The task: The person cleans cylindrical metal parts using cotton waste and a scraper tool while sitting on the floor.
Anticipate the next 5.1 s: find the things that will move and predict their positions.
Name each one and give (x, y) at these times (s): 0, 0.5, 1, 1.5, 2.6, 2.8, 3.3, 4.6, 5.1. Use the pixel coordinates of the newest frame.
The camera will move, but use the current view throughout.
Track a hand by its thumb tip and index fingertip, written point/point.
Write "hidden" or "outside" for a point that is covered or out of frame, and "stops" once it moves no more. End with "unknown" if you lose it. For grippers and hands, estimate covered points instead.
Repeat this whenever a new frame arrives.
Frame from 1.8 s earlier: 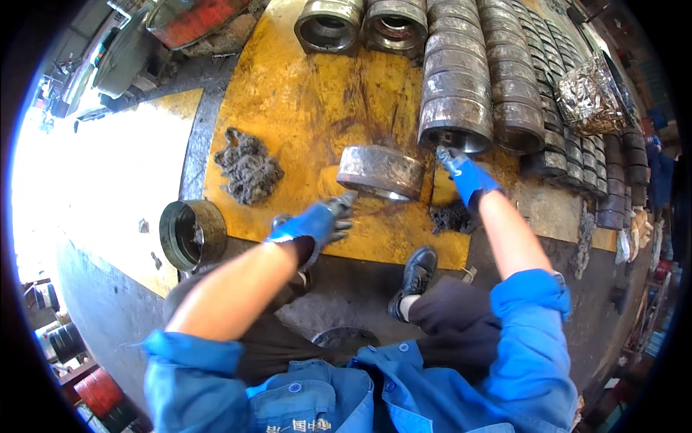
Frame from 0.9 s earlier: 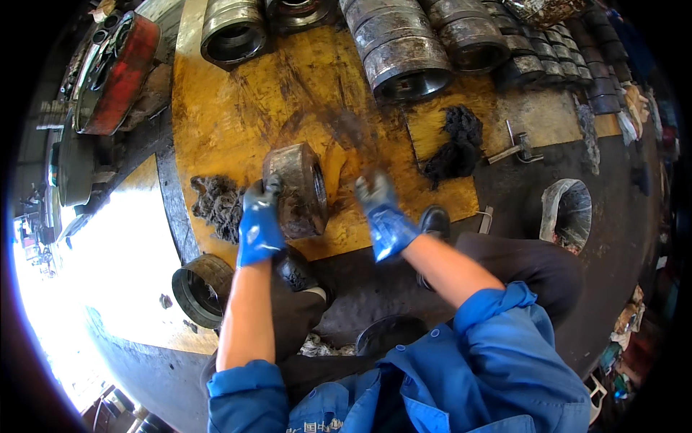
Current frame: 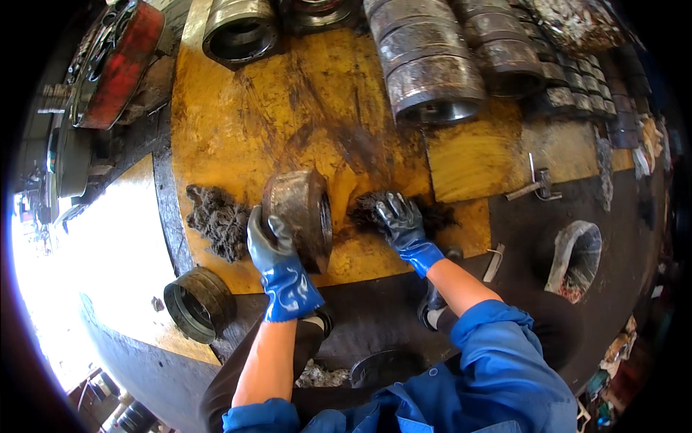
single rusty steel ring (cylindrical part): (298, 214) (296, 201) (283, 198) (287, 204) (296, 214) (294, 214) (296, 219) (294, 208) (295, 216)
black oily wad of cotton waste: (395, 213) (330, 106) (323, 101) (307, 116) (373, 186) (405, 178) (382, 189) (357, 104) (364, 168)
right hand: (380, 224)/(377, 199) (311, 135)/(299, 118) (330, 111)/(323, 92) (307, 147)/(287, 140) (362, 197)/(354, 179) (413, 178)/(404, 162) (364, 201)/(358, 187) (358, 111)/(364, 106) (362, 167)/(373, 140)

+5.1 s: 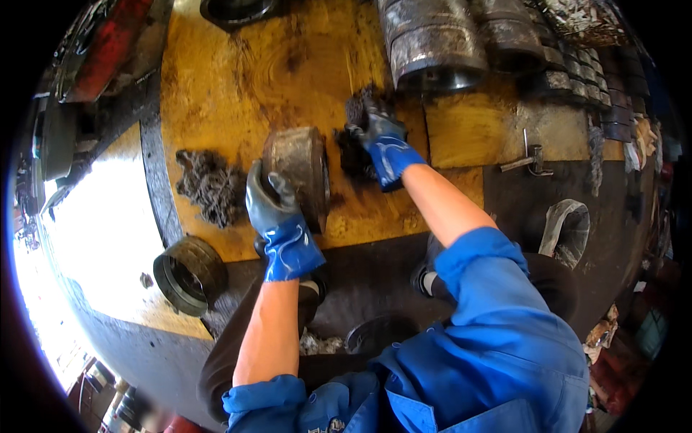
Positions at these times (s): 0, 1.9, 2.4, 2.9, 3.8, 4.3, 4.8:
single rusty steel ring (cylindrical part): (297, 173) (304, 176) (299, 179) (285, 183) (300, 180) (290, 177) (332, 167)
black oily wad of cotton waste: (364, 130) (461, 188) (383, 190) (354, 178) (509, 180) stops
left hand: (275, 174)/(260, 166) (261, 176)/(245, 167) (263, 176)/(248, 168) (259, 180)/(245, 172) (273, 169)/(256, 161) (257, 206)/(266, 196) (317, 188)/(335, 169)
right hand: (359, 130)/(371, 105) (474, 186)/(486, 169) (412, 174)/(409, 160) (357, 184)/(343, 174) (472, 181)/(477, 170) (310, 193)/(318, 171) (385, 144)/(377, 106)

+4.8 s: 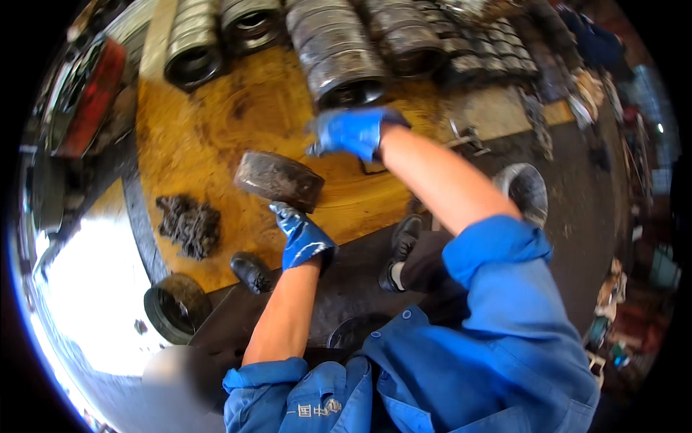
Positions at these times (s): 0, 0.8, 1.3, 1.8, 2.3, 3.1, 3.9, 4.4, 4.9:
flat metal scraper with T-handle: (435, 227) (435, 227) (425, 235) (433, 233) (453, 263) (439, 210) (507, 87) (326, 222) (325, 227)
left hand: (271, 200)/(286, 186) (238, 187)/(246, 190) (151, 168)/(171, 162) (135, 146)/(158, 136) (124, 136)/(150, 120) (129, 138)/(154, 126) (146, 145)/(170, 130) (268, 168)/(244, 146) (268, 171)/(241, 143)
right hand: (314, 152)/(307, 126) (431, 288)/(427, 298) (406, 252)/(404, 258) (422, 254)/(418, 258) (462, 275)/(461, 271) (451, 217)/(450, 214) (524, 134)/(520, 120) (352, 245)/(343, 234) (341, 256)/(330, 239)

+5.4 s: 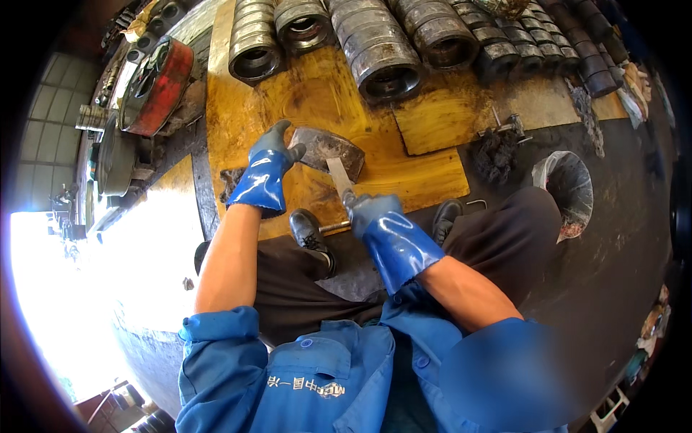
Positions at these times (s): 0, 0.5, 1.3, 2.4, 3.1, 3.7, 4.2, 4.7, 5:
single rusty steel ring (cylindrical part): (327, 153) (327, 153) (330, 156) (336, 157) (343, 148) (339, 147) (340, 146) (321, 145) (321, 145)
flat metal scraper with T-handle: (342, 184) (339, 181) (345, 187) (367, 196) (385, 175) (384, 170) (371, 162) (349, 147) (335, 147)
left hand: (301, 149)/(285, 124) (299, 164)/(296, 127) (304, 168)/(311, 126) (313, 153)/(322, 125) (313, 139)/(317, 122) (311, 151)/(316, 119) (316, 144)/(320, 121) (253, 81)/(212, 49) (217, 92)/(179, 82)
right hand: (358, 203)/(354, 193) (352, 205)/(353, 205) (367, 228)/(366, 226) (379, 218)/(375, 202) (393, 197)/(387, 183) (393, 185)/(388, 172) (386, 190)/(376, 177) (367, 174)/(364, 164) (362, 173)/(356, 163)

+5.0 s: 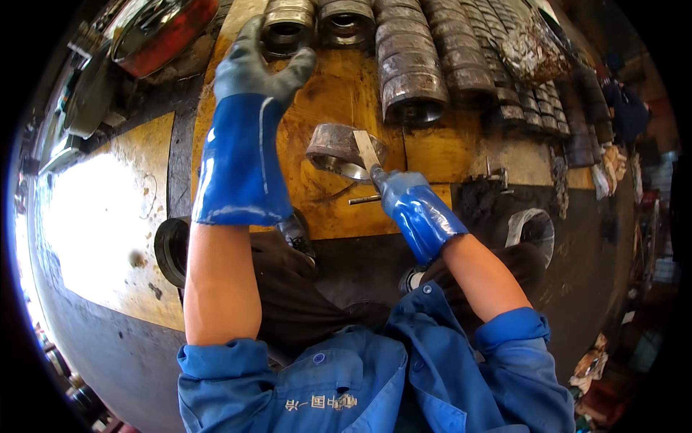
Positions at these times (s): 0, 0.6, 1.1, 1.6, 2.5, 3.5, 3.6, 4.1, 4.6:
flat metal scraper with T-handle: (369, 158) (354, 155) (345, 151) (344, 156) (337, 146) (370, 174) (373, 174) (382, 188) (425, 175)
right hand: (391, 191)/(384, 179) (371, 172)/(379, 174) (361, 162)/(359, 160) (354, 158)/(365, 161) (369, 162)/(372, 160) (403, 206)/(386, 185) (405, 208)/(388, 185) (422, 223)/(399, 199) (436, 183)/(431, 191)

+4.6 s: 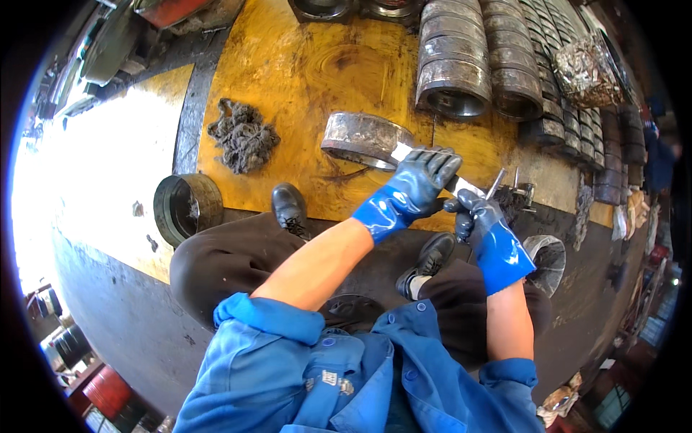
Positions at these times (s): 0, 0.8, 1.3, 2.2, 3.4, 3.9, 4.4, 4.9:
flat metal scraper with T-handle: (452, 181) (452, 185) (446, 180) (401, 153) (376, 134) (365, 120) (346, 112) (324, 114)
left hand: (450, 197)/(457, 159) (441, 174)/(443, 165) (436, 165)/(433, 158) (391, 151)/(394, 132) (389, 137)/(386, 117) (390, 133)/(378, 114) (372, 116)/(376, 109) (343, 113)/(346, 107)
right hand: (462, 193)/(454, 200) (472, 197)/(472, 209) (464, 185)/(464, 197) (405, 157)/(401, 175) (376, 140)/(375, 142) (365, 126)/(361, 127) (331, 109)/(329, 120) (311, 102)/(311, 119)

